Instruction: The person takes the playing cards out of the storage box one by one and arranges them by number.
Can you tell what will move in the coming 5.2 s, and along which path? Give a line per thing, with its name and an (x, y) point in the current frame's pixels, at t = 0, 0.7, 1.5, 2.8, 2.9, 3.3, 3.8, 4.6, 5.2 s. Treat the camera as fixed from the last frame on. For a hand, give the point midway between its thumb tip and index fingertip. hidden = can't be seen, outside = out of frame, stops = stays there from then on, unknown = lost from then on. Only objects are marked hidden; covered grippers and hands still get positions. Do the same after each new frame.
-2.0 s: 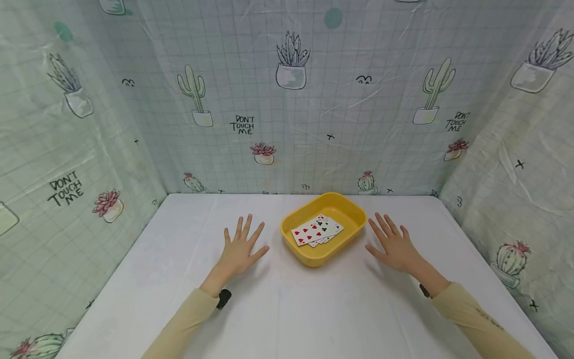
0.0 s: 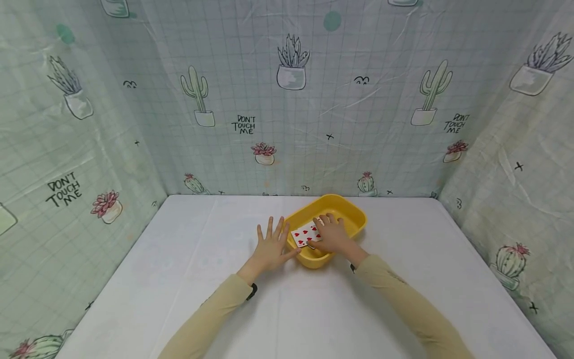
six of hearts playing card: (308, 233) (308, 233) (308, 229) (324, 224) (325, 223) (333, 221) (354, 224) (378, 243) (379, 250)
right hand: (309, 232) (300, 234) (303, 231) (322, 223) (325, 222) (334, 221) (356, 225) (380, 244) (380, 250)

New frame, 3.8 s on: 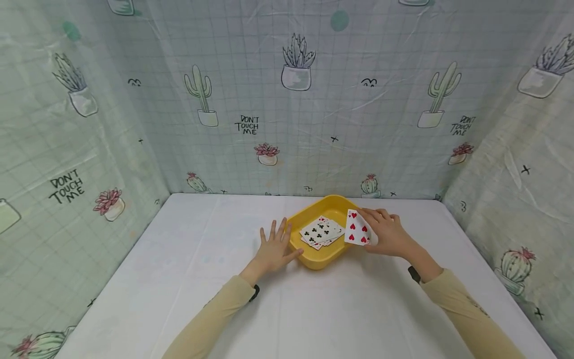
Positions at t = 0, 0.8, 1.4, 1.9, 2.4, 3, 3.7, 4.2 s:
six of hearts playing card: (358, 228) (382, 248) (383, 255) stops
right hand: (360, 229) (384, 249) (384, 255) (383, 256) (382, 257) (383, 255) (369, 237) (354, 227)

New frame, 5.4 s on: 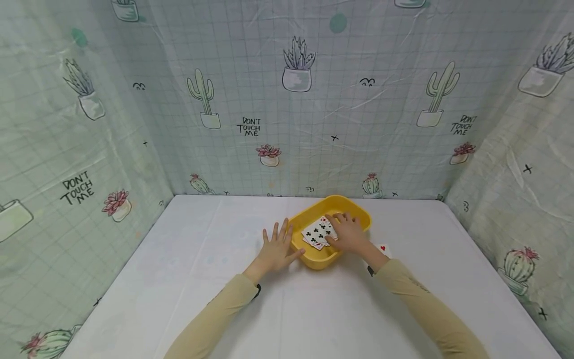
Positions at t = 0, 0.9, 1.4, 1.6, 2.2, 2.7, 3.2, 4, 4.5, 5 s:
six of clubs playing card: (318, 233) (318, 233) (318, 233) (314, 233) (315, 233) (315, 233) (316, 230) (324, 227) (334, 221) (348, 223)
right hand: (324, 227) (312, 231) (311, 233) (310, 234) (312, 234) (312, 233) (316, 230) (324, 228) (336, 223) (350, 224)

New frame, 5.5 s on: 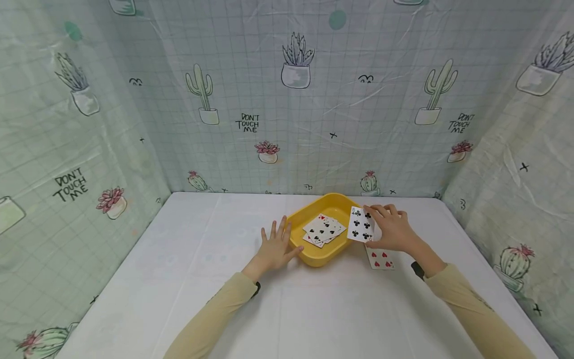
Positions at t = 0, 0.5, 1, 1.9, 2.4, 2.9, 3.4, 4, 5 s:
six of clubs playing card: (361, 225) (375, 233) (392, 241) (406, 252) stops
right hand: (365, 226) (379, 234) (396, 242) (409, 254) (411, 253) (407, 254) (407, 254) (407, 252) (380, 228)

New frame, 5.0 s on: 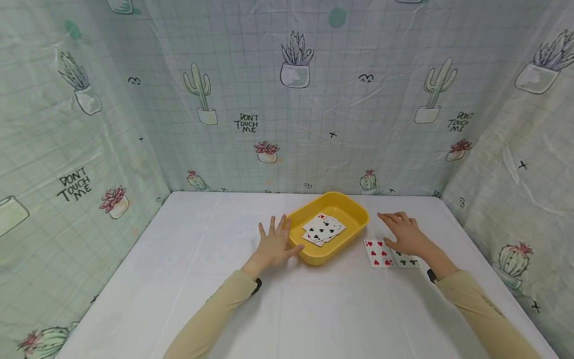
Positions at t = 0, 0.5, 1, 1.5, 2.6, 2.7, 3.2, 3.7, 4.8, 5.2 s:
right hand: (380, 227) (363, 222) (344, 223) (327, 224) (316, 227) (316, 228) (316, 230) (316, 230) (317, 225) (326, 222)

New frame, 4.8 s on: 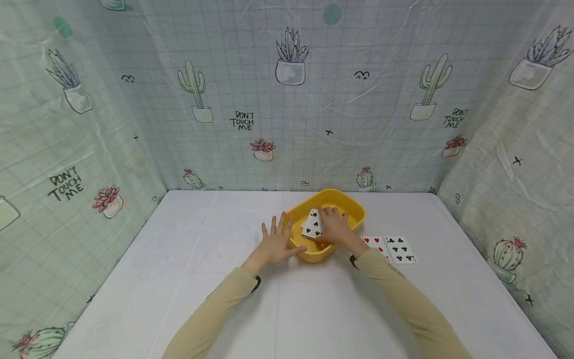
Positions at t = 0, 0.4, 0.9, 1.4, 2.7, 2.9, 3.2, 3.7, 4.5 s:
five of spades playing card: (313, 224) (321, 221) (333, 217) (343, 222) (373, 264) (379, 273) (385, 280) (389, 284) (388, 284)
right hand: (314, 223) (322, 220) (336, 217) (346, 222) (375, 264) (381, 273) (386, 281) (390, 284) (390, 284)

